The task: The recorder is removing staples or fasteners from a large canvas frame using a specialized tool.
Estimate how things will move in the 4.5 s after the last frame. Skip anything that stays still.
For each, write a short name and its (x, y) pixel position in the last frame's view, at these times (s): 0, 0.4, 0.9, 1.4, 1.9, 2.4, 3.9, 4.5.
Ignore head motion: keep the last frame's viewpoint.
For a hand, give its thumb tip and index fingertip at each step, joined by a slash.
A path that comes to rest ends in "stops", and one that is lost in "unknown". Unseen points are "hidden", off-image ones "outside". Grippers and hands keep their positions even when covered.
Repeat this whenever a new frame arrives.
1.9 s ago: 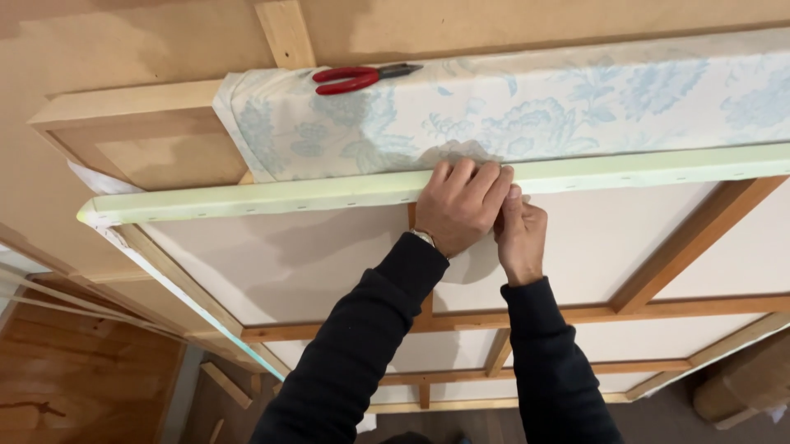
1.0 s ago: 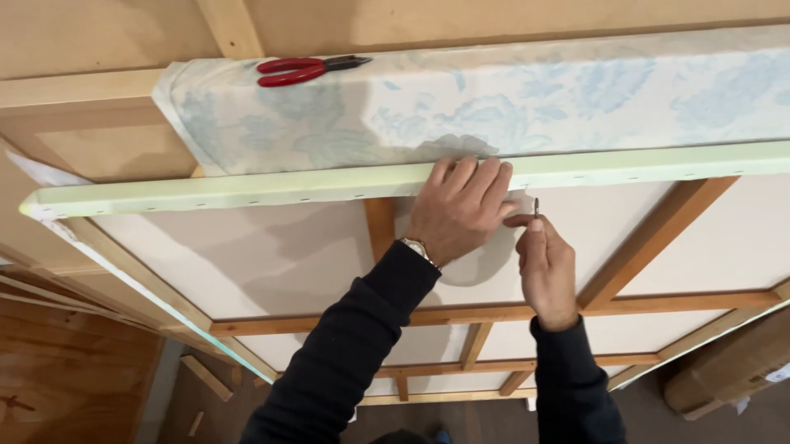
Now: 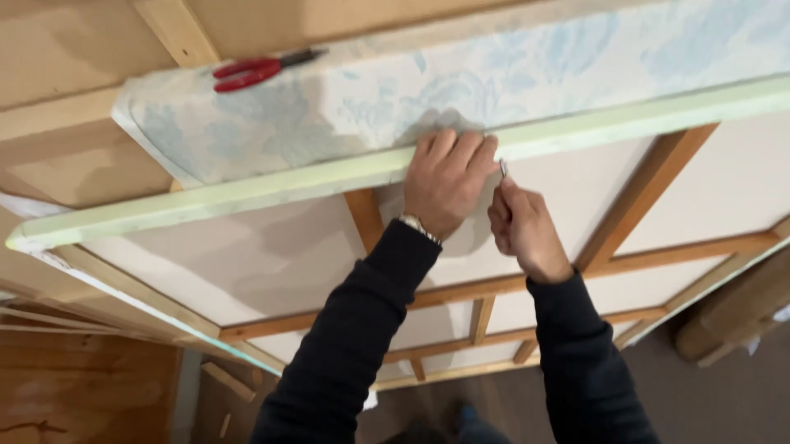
staple remover with metal shaft and dark handle: (504, 174) (505, 167) (503, 157) (499, 158) (502, 159) (497, 159) (493, 155) (484, 177)
left hand: (496, 163)/(492, 136) (499, 158)/(494, 131) (500, 150)/(495, 126) (495, 155)/(492, 126) (493, 156)/(491, 127) (492, 154)/(494, 125) (488, 149)/(493, 123) (486, 149)/(494, 128)
right hand: (509, 177)/(512, 217) (508, 168)/(503, 210) (509, 162)/(502, 207) (503, 164)/(502, 202) (504, 167)/(497, 208) (503, 165)/(501, 208) (499, 158)/(500, 196) (499, 143)/(486, 186)

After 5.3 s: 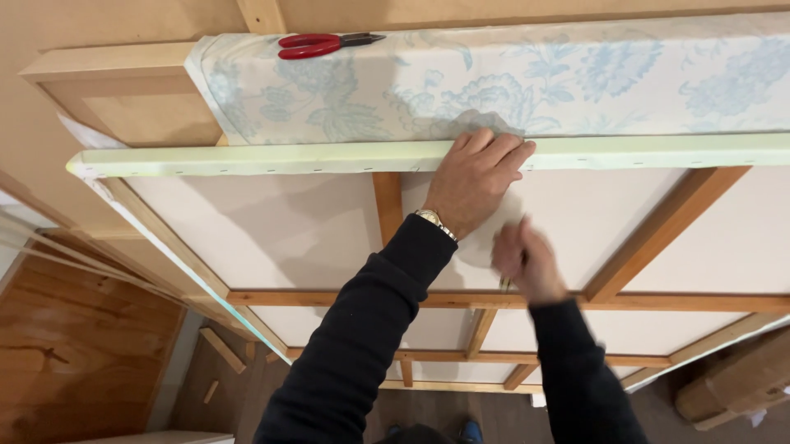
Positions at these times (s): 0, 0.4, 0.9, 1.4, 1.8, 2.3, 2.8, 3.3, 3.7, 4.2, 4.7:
staple remover with metal shaft and dark handle: (513, 268) (498, 399) (573, 192) (562, 182) (569, 174) (564, 174) (563, 169) (569, 169) (573, 165) (587, 166) (577, 171)
left hand: (514, 170)/(527, 143) (546, 176)/(543, 139) (562, 172)/(569, 144) (560, 166)/(567, 143) (566, 163)/(573, 140) (562, 160)/(571, 141) (561, 160)/(569, 140) (564, 163)/(573, 134) (567, 159)/(577, 134) (580, 154)/(593, 132) (570, 158)/(585, 135)
right hand: (526, 224)/(518, 256) (496, 362)/(483, 368) (577, 197)/(550, 206) (568, 185)/(546, 206) (569, 181)/(552, 205) (567, 179)/(549, 204) (565, 174)/(549, 204) (571, 176)/(553, 205) (576, 173)/(563, 205) (591, 172)/(579, 202) (581, 172)/(561, 202)

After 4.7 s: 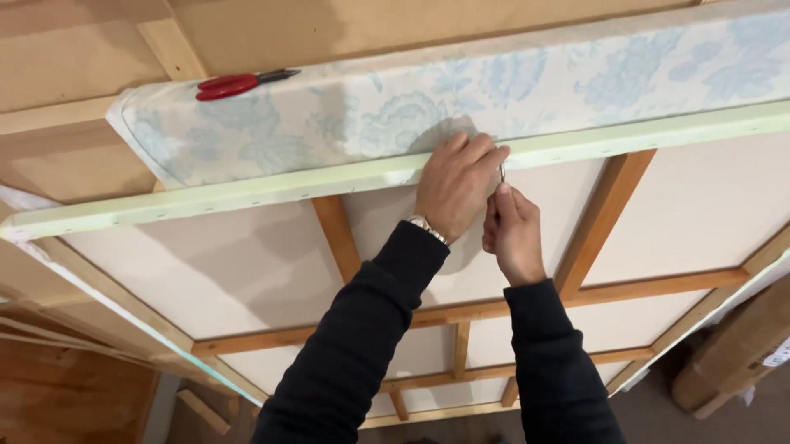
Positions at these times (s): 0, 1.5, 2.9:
staple remover with metal shaft and dark handle: (502, 179) (531, 252) (534, 191)
left hand: (493, 169)/(502, 146) (532, 181)/(526, 148) (526, 171)/(531, 150)
right hand: (506, 180)/(493, 209) (531, 262)/(509, 260) (531, 197)/(516, 219)

